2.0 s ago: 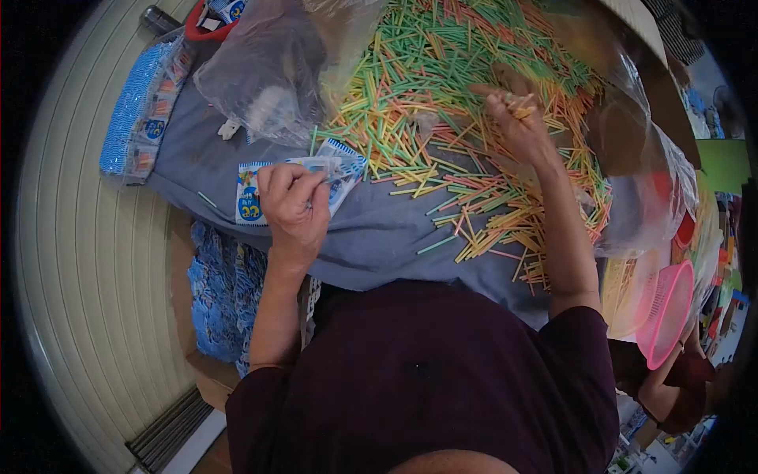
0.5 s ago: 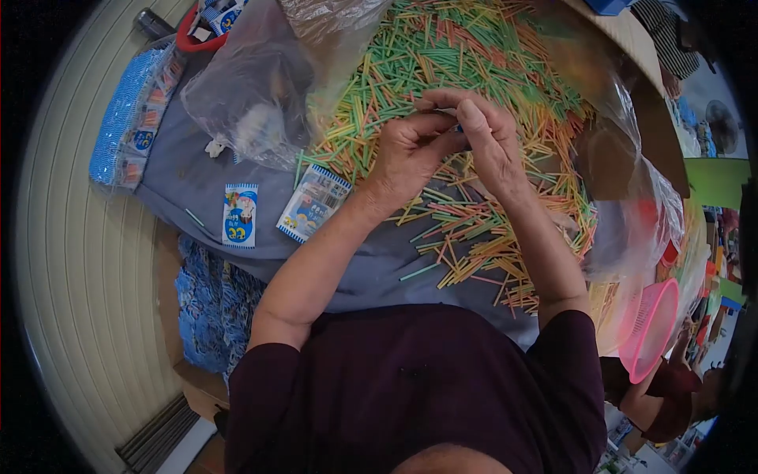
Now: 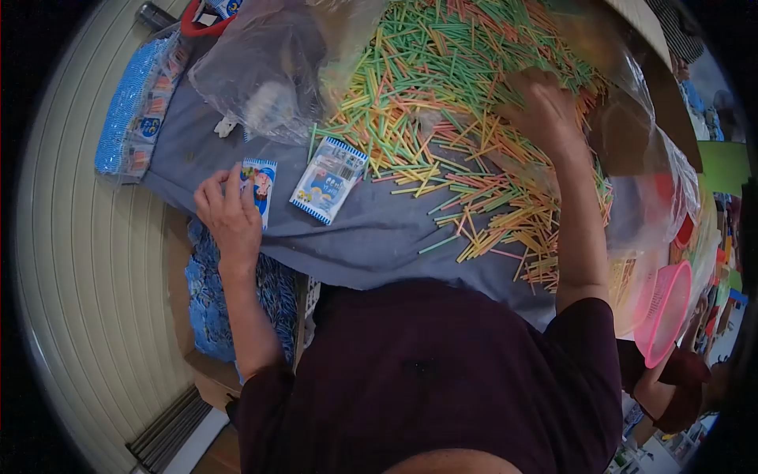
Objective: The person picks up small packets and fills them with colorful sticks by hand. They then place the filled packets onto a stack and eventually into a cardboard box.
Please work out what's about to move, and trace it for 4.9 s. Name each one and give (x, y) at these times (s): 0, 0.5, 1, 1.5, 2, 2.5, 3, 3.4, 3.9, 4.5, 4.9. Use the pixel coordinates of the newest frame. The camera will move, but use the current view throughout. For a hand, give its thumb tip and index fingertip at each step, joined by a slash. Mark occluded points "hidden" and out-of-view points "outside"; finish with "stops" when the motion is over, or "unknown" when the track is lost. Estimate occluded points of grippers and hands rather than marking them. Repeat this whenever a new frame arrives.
blue and white candy packet: (328, 179) (325, 168) (328, 163) (416, 115) (478, 81) (476, 83) (488, 89) (254, 177) (243, 192) stops
bunch of colorful sticks: hidden hidden (557, 80) (544, 71) (559, 69) (542, 77) (521, 79) hidden hidden hidden hidden
bunch of colorful sticks: hidden hidden hidden hidden hidden hidden hidden hidden hidden (478, 56) (480, 74)
left hand: (246, 181)/(240, 174) (336, 194)/(335, 183) (327, 190)/(330, 179) (401, 128)/(397, 115) (469, 98)/(472, 86) (471, 96)/(471, 87) (491, 103)/(495, 87) (243, 174)/(250, 163) (343, 189)/(340, 180) (328, 182)/(326, 172) (321, 192)/(320, 179)
right hand: (508, 107)/(515, 78) (522, 97)/(523, 64) (527, 68)/(526, 55) (561, 36)/(499, 36) (566, 36)/(500, 31) (527, 55)/(476, 40) (498, 36)/(446, 39) (505, 102)/(513, 68) (458, 78)/(459, 58) (487, 60)/(481, 34) (491, 72)/(481, 47)

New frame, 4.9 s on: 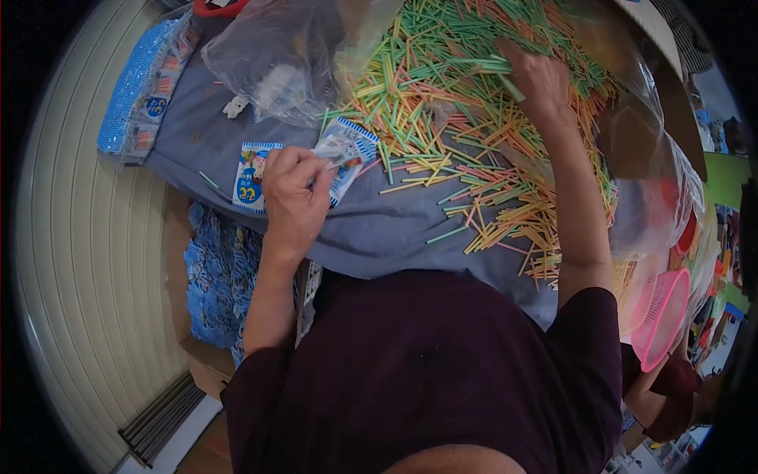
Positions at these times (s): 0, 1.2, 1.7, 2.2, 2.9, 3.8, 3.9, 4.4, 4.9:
blue and white candy packet: (338, 152) (489, 88) (490, 60) (298, 167) (264, 177) stops
blue and white candy packet: hidden (339, 154) (339, 154) (339, 154) (338, 141) (332, 149) (333, 146) (343, 147) (457, 115)
bunch of colorful sticks: (495, 69) (545, 63) hidden hidden hidden hidden hidden hidden hidden
bunch of colorful sticks: hidden hidden hidden hidden hidden hidden hidden (551, 69) (589, 69)
left hand: (332, 176)/(332, 162) (479, 98)/(481, 84) (460, 73)/(469, 62) (306, 182)/(298, 168) (357, 173)/(358, 158) (336, 177)/(336, 175) (335, 174)/(333, 177) (341, 174)/(340, 163) (440, 134)/(435, 124)
right hand: (506, 68)/(498, 43) (529, 42)/(480, 34) (549, 23)/(554, 1) (440, 145)/(443, 140) (476, 63)/(485, 54) (512, 95)/(504, 79) (508, 86)/(497, 69) (532, 57)/(525, 58) (570, 42)/(545, 46)

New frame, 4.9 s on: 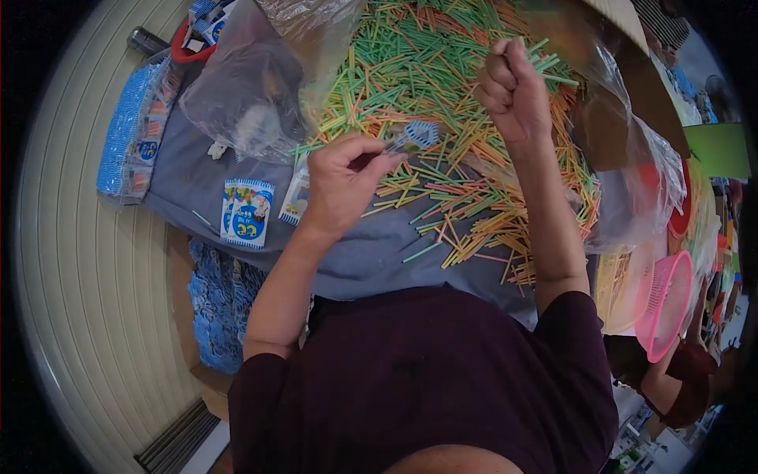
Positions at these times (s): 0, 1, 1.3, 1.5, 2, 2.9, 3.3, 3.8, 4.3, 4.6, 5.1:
blue and white candy packet: (409, 139) (461, 77) (437, 79) (408, 123) (254, 201) (252, 208) stops
blue and white candy packet: (296, 193) (296, 193) (296, 193) (296, 193) (296, 193) (305, 175) (307, 177) (386, 138) (444, 106) (457, 83) (432, 109)
bunch of colorful sticks: hidden hidden hidden hidden hidden hidden (468, 72) (531, 70) (513, 70) (504, 68) (474, 93)
left hand: (396, 159)/(390, 149) (449, 88)/(448, 79) (427, 77)/(434, 78) (419, 124)/(421, 117) (250, 201)/(233, 185) (316, 192)/(315, 189) (314, 200)/(314, 192) (378, 158)/(371, 150) (437, 122)/(434, 110) (443, 104)/(441, 90) (430, 125)/(429, 108)
right hand: (515, 41)/(490, 51) (466, 24)/(424, 26) (451, 50)/(431, 31) (427, 107)/(423, 92) (464, 149)/(445, 136) (461, 88)/(461, 63) (457, 82)/(462, 61) (524, 46)/(481, 41) (501, 37)/(438, 38) (481, 40)/(425, 36) (424, 69)/(390, 72)

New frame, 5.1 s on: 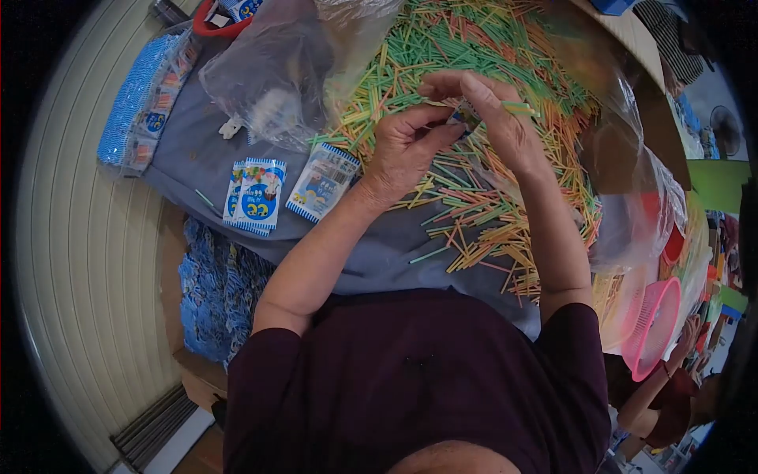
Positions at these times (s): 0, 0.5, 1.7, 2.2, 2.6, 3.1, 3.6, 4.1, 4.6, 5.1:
blue and white candy packet: (463, 116) (360, 186) (345, 223) (340, 232) (341, 238) (264, 194) (256, 197) stops
left hand: (458, 131)/(458, 115) (339, 188)/(343, 174) (330, 228)/(332, 212) (330, 240)/(329, 222) (334, 241)/(330, 229) (260, 200)/(248, 196) (342, 198)/(331, 182) (334, 193)/(329, 193) (328, 197)/(331, 188) (321, 194)/(326, 185)
right hand: (469, 78)/(430, 75) (498, 135)/(508, 96) (360, 233)/(356, 227) (358, 240)/(347, 237) (360, 236)/(348, 230) (517, 116)/(518, 114) (443, 71)/(452, 51) (485, 117)/(494, 98) (461, 93)/(467, 91) (475, 104)/(483, 92)

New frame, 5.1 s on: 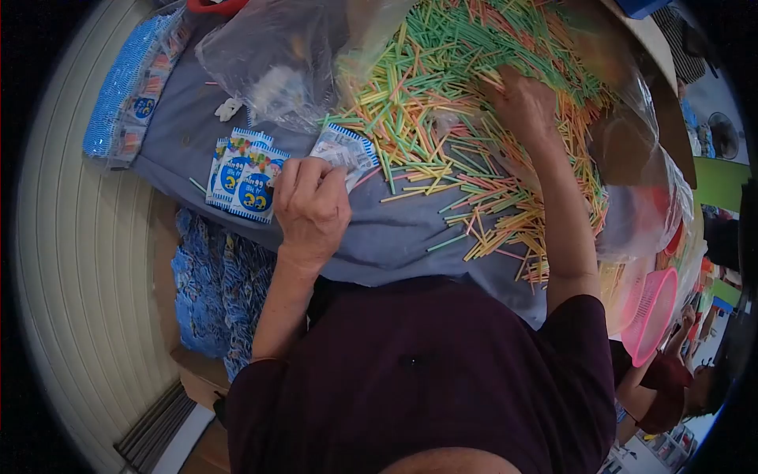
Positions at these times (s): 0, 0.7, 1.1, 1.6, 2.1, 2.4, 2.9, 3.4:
blue and white candy packet: (340, 155) (420, 151) (494, 122) (500, 108) (429, 163) (427, 172) (347, 216) (247, 200)
bunch of colorful sticks: (493, 81) (575, 99) (583, 120) (531, 104) hidden hidden hidden hidden
left hand: (336, 179)/(342, 169) (400, 166)/(397, 152) (477, 138)/(481, 121) (477, 119)/(483, 102) (431, 168)/(433, 154) (442, 182)/(443, 165) (343, 221)/(336, 211) (327, 174)/(317, 145)
right hand: (493, 89)/(502, 78) (596, 74)/(537, 61) (600, 96)/(507, 75) (572, 91)/(518, 22) (423, 152)/(387, 131) (452, 163)/(408, 105) (390, 207)/(350, 150) (532, 139)/(524, 88)

